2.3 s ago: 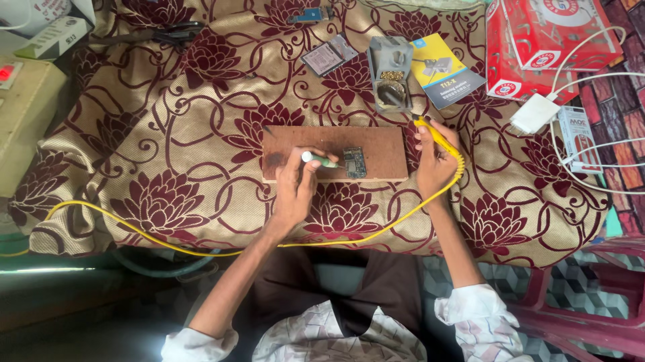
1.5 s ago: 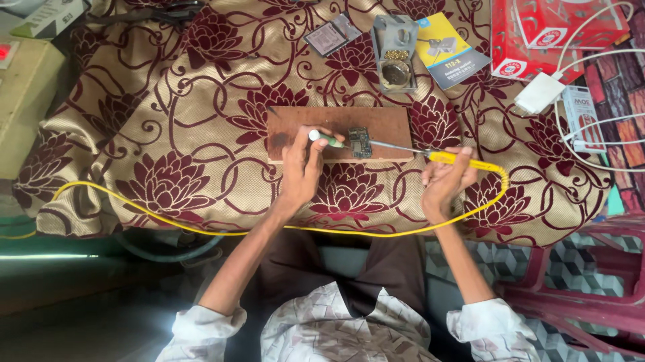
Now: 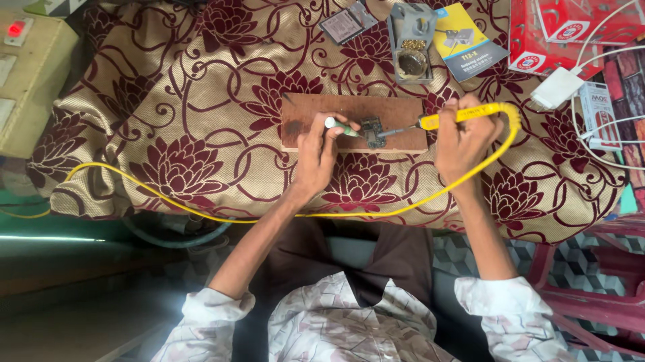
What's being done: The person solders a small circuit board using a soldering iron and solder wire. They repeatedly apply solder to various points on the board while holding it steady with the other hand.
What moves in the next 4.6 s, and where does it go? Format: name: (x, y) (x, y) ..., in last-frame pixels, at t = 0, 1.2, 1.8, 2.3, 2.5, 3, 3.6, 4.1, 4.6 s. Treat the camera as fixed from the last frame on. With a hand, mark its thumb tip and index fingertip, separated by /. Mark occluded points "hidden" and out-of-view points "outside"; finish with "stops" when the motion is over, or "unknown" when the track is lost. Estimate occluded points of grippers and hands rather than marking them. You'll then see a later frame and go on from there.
yellow soldering iron: (431, 122) (422, 110) (411, 93) (461, 161) (444, 149) (445, 168) (457, 134) (439, 139) (430, 145)
green precision screwdriver with white cap: (345, 128) (349, 111) (335, 100) (330, 158) (320, 144) (329, 160) (378, 132) (384, 193) (398, 229)
left hand: (335, 126)/(340, 121) (342, 107)/(347, 105) (324, 93)/(332, 88) (313, 164)/(302, 151) (305, 161)/(296, 148) (327, 164)/(337, 160) (382, 134)/(384, 124) (394, 169)/(390, 150) (410, 203)/(418, 189)
right hand: (448, 105)/(449, 126) (434, 88)/(436, 116) (422, 77)/(430, 95) (473, 149)/(480, 163) (456, 133)/(461, 154) (457, 152)/(459, 170) (471, 115)/(473, 137) (449, 122)/(456, 142) (440, 128)/(444, 145)

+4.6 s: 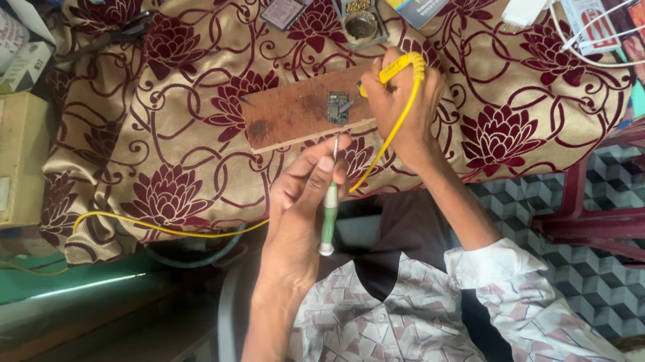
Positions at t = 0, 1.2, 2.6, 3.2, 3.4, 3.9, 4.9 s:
yellow soldering iron: (367, 88) (349, 101) (402, 99) (426, 94) (424, 97) (427, 103) (419, 100)
green precision screwdriver with white cap: (332, 196) (302, 202) (273, 133) (282, 102) (305, 102) (314, 109) (290, 106)
small circuit board: (339, 107) (339, 107) (339, 107) (339, 107) (339, 107) (331, 114) (327, 112)
left hand: (332, 162)/(347, 142) (272, 174)/(316, 158) (262, 142)/(252, 135) (271, 112)/(274, 107) (287, 117)/(295, 101) (299, 115)/(309, 101) (272, 116)/(281, 100)
right hand: (370, 64)/(383, 84) (351, 78)/(365, 95) (415, 85)/(414, 107) (454, 94)/(439, 92) (455, 98)/(440, 93) (459, 106)/(442, 100) (449, 102)/(433, 96)

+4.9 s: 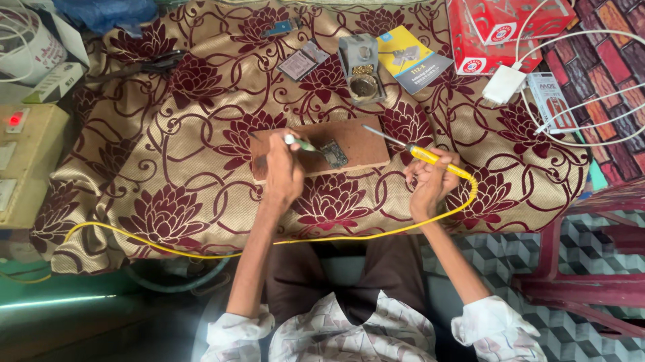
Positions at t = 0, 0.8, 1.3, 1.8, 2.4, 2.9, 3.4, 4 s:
yellow soldering iron: (420, 153) (402, 134) (400, 140) (412, 139) (413, 114) (386, 91) (394, 97) (388, 157)
green precision screwdriver with white cap: (304, 145) (297, 131) (310, 143) (309, 138) (306, 141) (313, 123) (301, 131) (295, 140)
small circuit board: (334, 155) (328, 141) (326, 147) (331, 148) (331, 148) (327, 129) (319, 137) (318, 150)
left hand: (287, 152)/(298, 139) (279, 136)/(287, 125) (296, 141)/(302, 136) (295, 156)/(299, 132) (289, 160)/(299, 139) (299, 133)/(306, 124) (291, 135)/(295, 131) (285, 143)/(284, 136)
right hand: (448, 158)/(433, 152) (430, 137)/(416, 132) (429, 144)/(414, 138) (442, 142)/(425, 137) (427, 122)/(426, 114) (393, 96)/(392, 88) (402, 104)/(404, 97) (413, 152)/(400, 152)

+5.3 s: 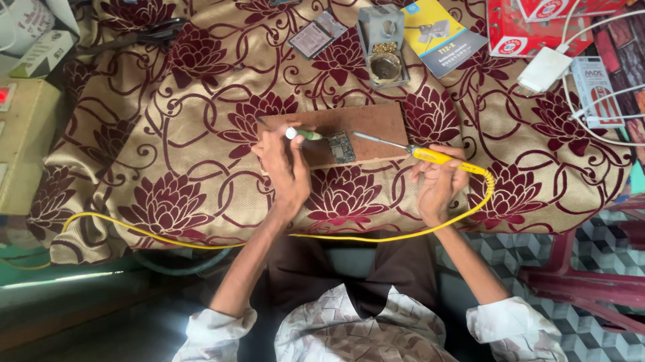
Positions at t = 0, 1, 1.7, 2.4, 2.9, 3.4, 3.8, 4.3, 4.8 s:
yellow soldering iron: (423, 154) (419, 156) (418, 161) (417, 161) (416, 159) (395, 163) (366, 177) (313, 187) (314, 189)
green precision screwdriver with white cap: (307, 135) (311, 136) (317, 139) (309, 135) (309, 133) (293, 138) (282, 149) (261, 185) (244, 192)
left hand: (297, 135)/(299, 125) (296, 138)/(302, 121) (310, 151)/(305, 112) (306, 135)/(295, 107) (303, 137)/(290, 103) (288, 151)/(269, 106) (276, 162)/(256, 118) (259, 191)/(232, 155) (241, 194)/(216, 162)
right hand: (456, 161)/(436, 149) (453, 160)/(432, 152) (450, 157)/(429, 156) (447, 156)/(428, 155) (444, 154)/(426, 157) (420, 154)/(407, 162) (386, 166)/(381, 177) (310, 169)/(326, 172) (310, 174)/(329, 174)

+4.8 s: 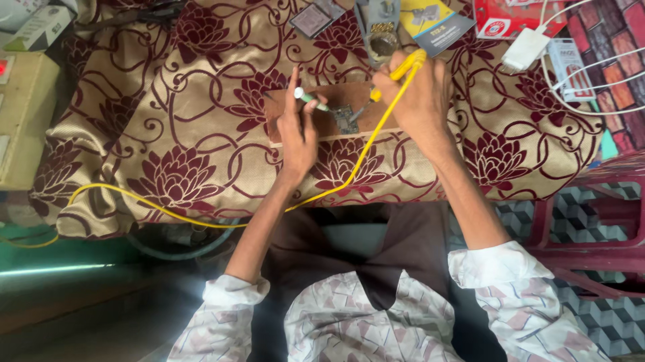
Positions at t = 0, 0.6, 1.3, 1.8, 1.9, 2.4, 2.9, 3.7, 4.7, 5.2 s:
yellow soldering iron: (379, 93) (461, 87) (442, 70) (464, 90) (449, 117) (448, 125) (446, 128) (444, 126) (412, 91) (415, 91)
green precision screwdriver with white cap: (313, 101) (327, 106) (331, 107) (336, 103) (336, 104) (342, 102) stops
small circuit board: (346, 120) (346, 120) (346, 120) (346, 120) (346, 120) (346, 120) (346, 120) (346, 120) (380, 117) (379, 117)
left hand: (308, 106)/(294, 66) (320, 109)/(305, 74) (320, 113)/(308, 75) (327, 105)/(317, 73) (326, 110)/(315, 74) (333, 106)/(322, 72) (337, 102)/(327, 73) (336, 102)/(327, 72) (337, 100)/(322, 69) (334, 99)/(319, 70)
right hand: (378, 77)/(393, 77) (482, 86)/(476, 89) (445, 65)/(446, 56) (489, 100)/(471, 93) (484, 113)/(457, 117) (482, 113)/(455, 121) (477, 118)/(455, 125) (468, 115)/(455, 126) (408, 69)/(423, 80) (409, 76)/(423, 85)

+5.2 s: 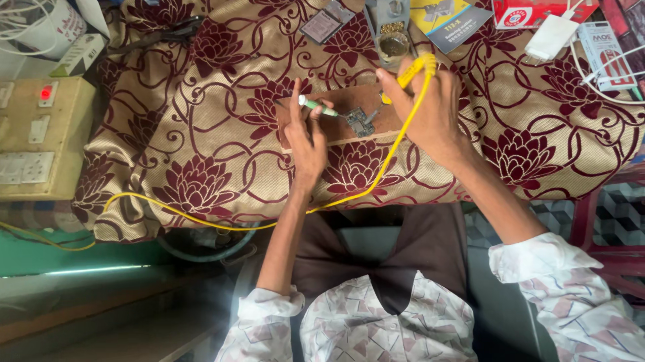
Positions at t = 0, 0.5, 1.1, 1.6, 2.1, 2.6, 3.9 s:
yellow soldering iron: (389, 95) (406, 107) (445, 134) (482, 143) (475, 152) (475, 159) (455, 132)
green precision screwdriver with white cap: (321, 108) (320, 109) (311, 107) (367, 110) (344, 115) (370, 131) (341, 121)
small circuit board: (360, 123) (360, 123) (360, 123) (392, 116) (379, 120) (378, 118) (373, 123)
left hand: (312, 106)/(295, 78) (311, 111)/(296, 81) (307, 102)/(302, 89) (362, 107)/(356, 101) (339, 117)/(336, 112) (361, 134)/(360, 125) (332, 130)/(330, 116)
right hand: (381, 79)/(398, 87) (412, 90)/(421, 110) (453, 140)/(456, 130) (492, 156)/(493, 143) (483, 162)/(486, 151) (482, 169)/(484, 158) (470, 136)/(467, 126)

